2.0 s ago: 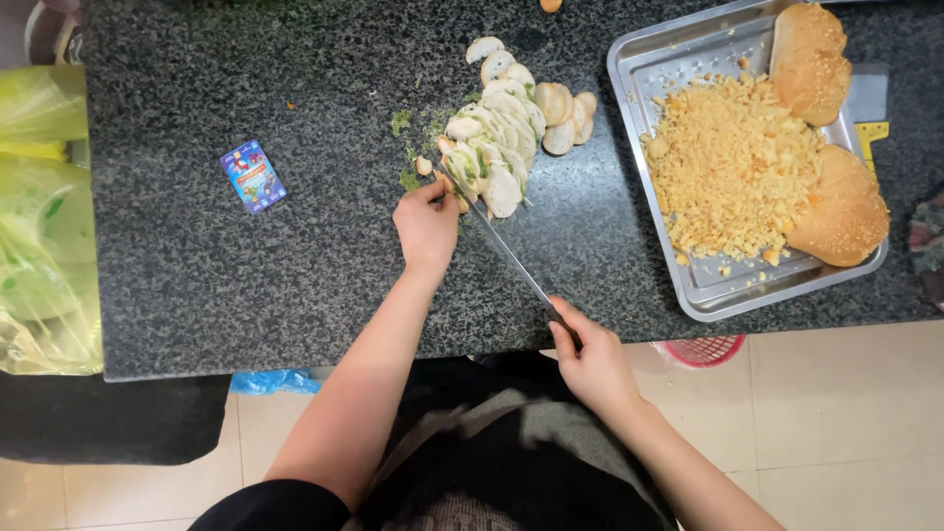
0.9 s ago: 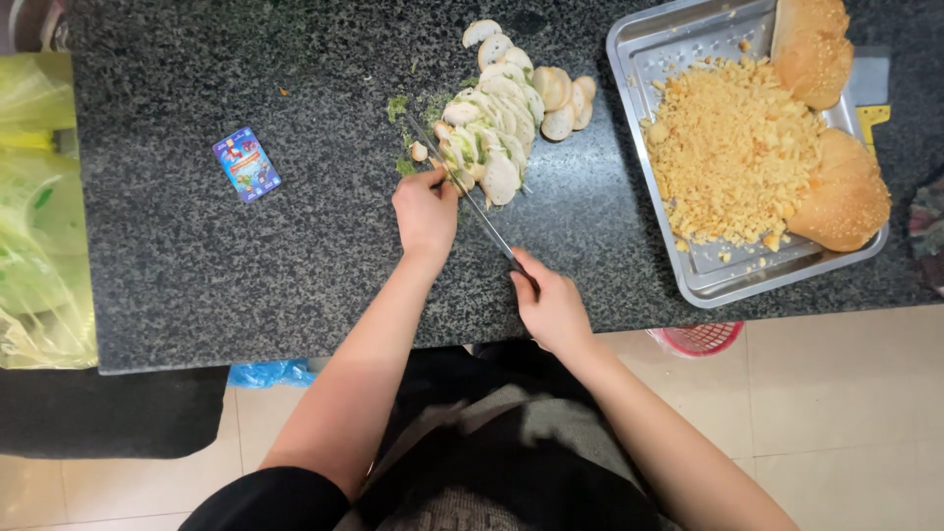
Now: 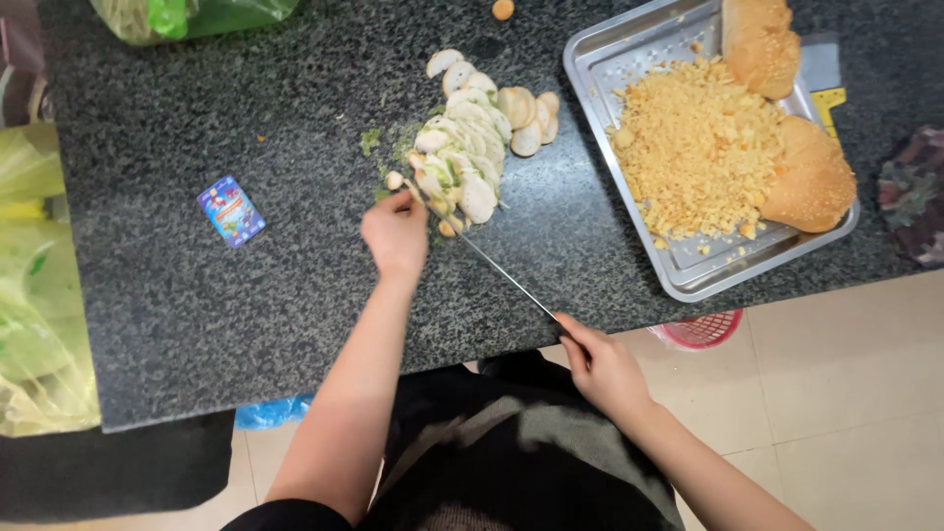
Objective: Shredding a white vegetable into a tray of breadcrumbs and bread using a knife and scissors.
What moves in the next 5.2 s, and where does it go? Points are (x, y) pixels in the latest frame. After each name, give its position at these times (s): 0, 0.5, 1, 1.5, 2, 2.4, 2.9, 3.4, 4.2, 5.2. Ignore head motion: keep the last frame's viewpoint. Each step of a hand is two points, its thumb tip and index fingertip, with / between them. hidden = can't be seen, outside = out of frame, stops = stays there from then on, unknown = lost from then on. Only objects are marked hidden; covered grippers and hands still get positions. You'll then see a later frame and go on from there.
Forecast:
kitchen knife with dark handle: (509, 276) (508, 274) (593, 204) (622, 188) (578, 319) stops
dark checkered cloth: (915, 196) (915, 196) (915, 196) (915, 196) (915, 196) (916, 190) (750, 229) (579, 308) (467, 336) hidden
small white vegetable end piece: (413, 192) (445, 183) stops
left hand: (416, 204)/(413, 195) (450, 241)/(435, 221) (443, 228)/(432, 220) (436, 224)/(432, 225) (471, 192)/(460, 175) (582, 158)/(579, 130) (703, 274)/(744, 191) (575, 323)/(580, 315) (459, 373)/(473, 359) (473, 297)/(486, 278)
right hand: (566, 345)/(557, 319) (551, 338)/(543, 313) (589, 294)/(593, 251) (590, 270)/(600, 229) (851, 177)/(883, 141) (902, 205)/(925, 201) (790, 242)/(759, 227) (617, 248)/(600, 261) (477, 304)/(481, 275) (791, 44)/(791, 41)

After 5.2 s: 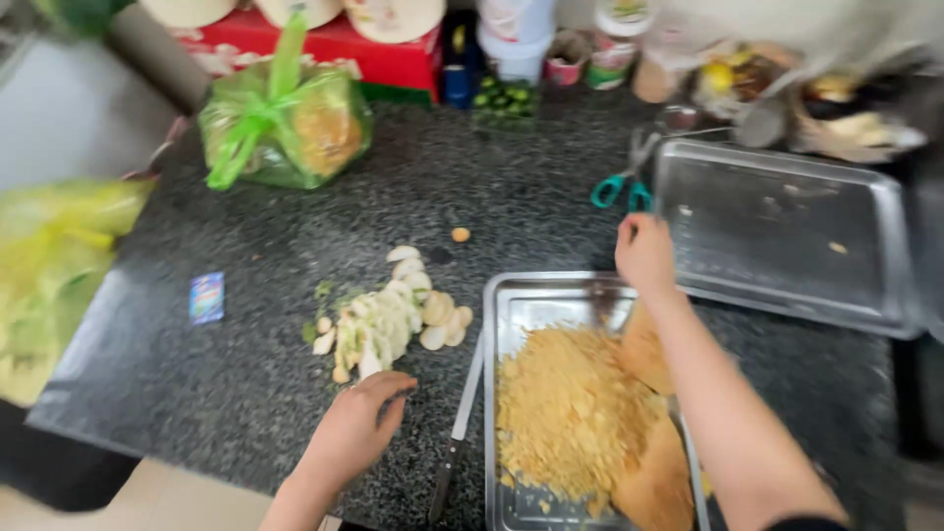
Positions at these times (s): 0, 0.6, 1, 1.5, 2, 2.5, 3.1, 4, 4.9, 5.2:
teal-handled scissors: (631, 174) (661, 165) (599, 235) (587, 374) (513, 359) (505, 362) (528, 388) (581, 407) (570, 400) (567, 398)
large white vegetable slice: (370, 364) (370, 364) (370, 364) (370, 364) (370, 364) (390, 379) (428, 379) (574, 340) (576, 340) (583, 346)
left hand: (398, 406)/(411, 389) (391, 373)/(405, 358) (310, 306)/(316, 293) (347, 376)/(343, 373) (383, 385)/(378, 379) (385, 372)/(372, 367) (360, 355)/(360, 353) (508, 315)/(496, 310) (516, 318)/(497, 305) (519, 327)/(500, 310)
right hand: (625, 228)/(626, 226) (634, 185)/(662, 197) (593, 244)/(600, 250) (563, 388)/(570, 373) (502, 387)/(518, 352) (508, 392)/(515, 352) (518, 404)/(520, 371) (559, 442)/(559, 403) (555, 421)/(554, 392) (552, 423)/(553, 393)

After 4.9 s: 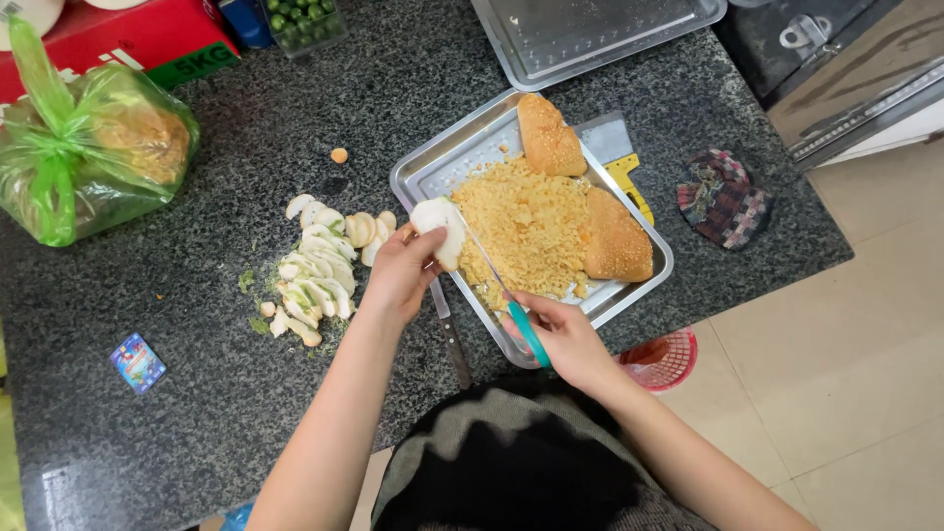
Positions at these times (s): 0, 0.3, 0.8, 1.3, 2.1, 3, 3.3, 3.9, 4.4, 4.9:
large white vegetable slice: (440, 230) (443, 233) (450, 237) (454, 241) stops
left hand: (448, 227)/(435, 219) (450, 235)/(439, 224) (447, 238)/(442, 229) (448, 239)/(446, 239) (446, 241)/(444, 243) (447, 256)/(443, 249) (443, 261)/(434, 240) (442, 248)/(440, 243) stops

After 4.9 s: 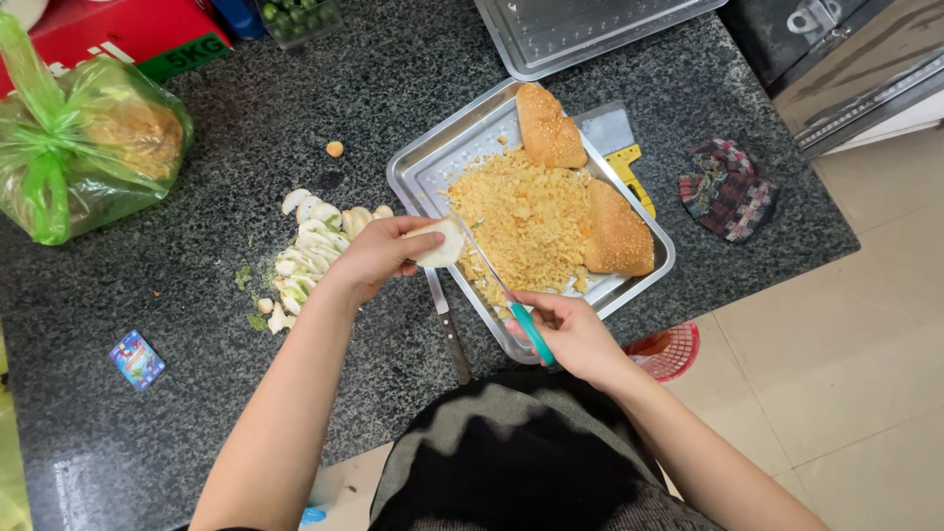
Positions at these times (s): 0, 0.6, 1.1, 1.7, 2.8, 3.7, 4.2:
left hand: (441, 238)/(438, 227) (437, 231)/(429, 224) (441, 233)/(433, 223) (445, 235)/(435, 218) (441, 236)/(429, 221) (433, 222)/(419, 213) (435, 222)/(421, 213)

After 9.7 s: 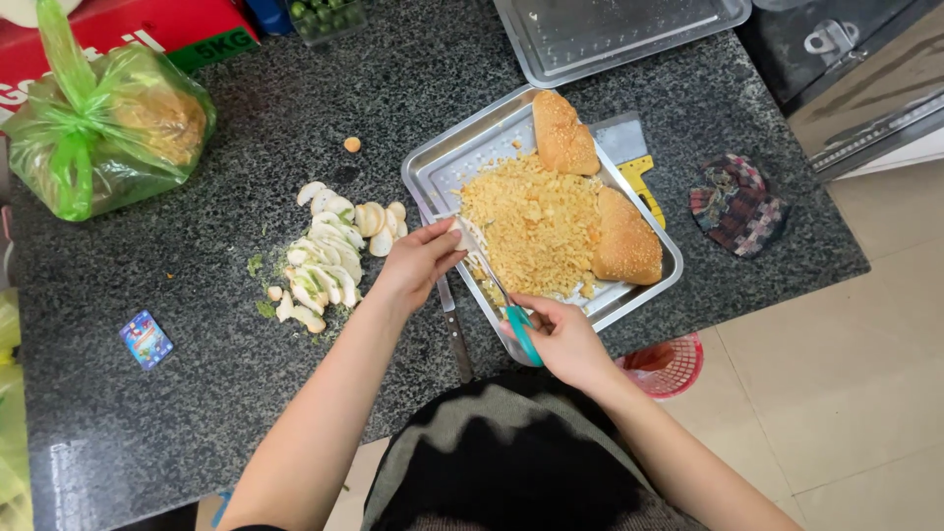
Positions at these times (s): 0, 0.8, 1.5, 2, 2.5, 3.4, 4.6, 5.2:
teal-handled scissors: (509, 301) (511, 304) (516, 309) (516, 317) (519, 318) stops
left hand: (460, 232)/(451, 222) (458, 239)/(449, 224) (460, 253)/(462, 238) (465, 256)/(466, 241) (464, 256)/(470, 244) (468, 255)/(471, 245) (460, 258)/(467, 247) (460, 257)/(464, 246)
right hand: (506, 331)/(513, 300) (506, 329)/(514, 300) (515, 343)/(516, 310) (514, 351)/(518, 317) (518, 353)/(522, 316) (529, 352)/(527, 315) stops

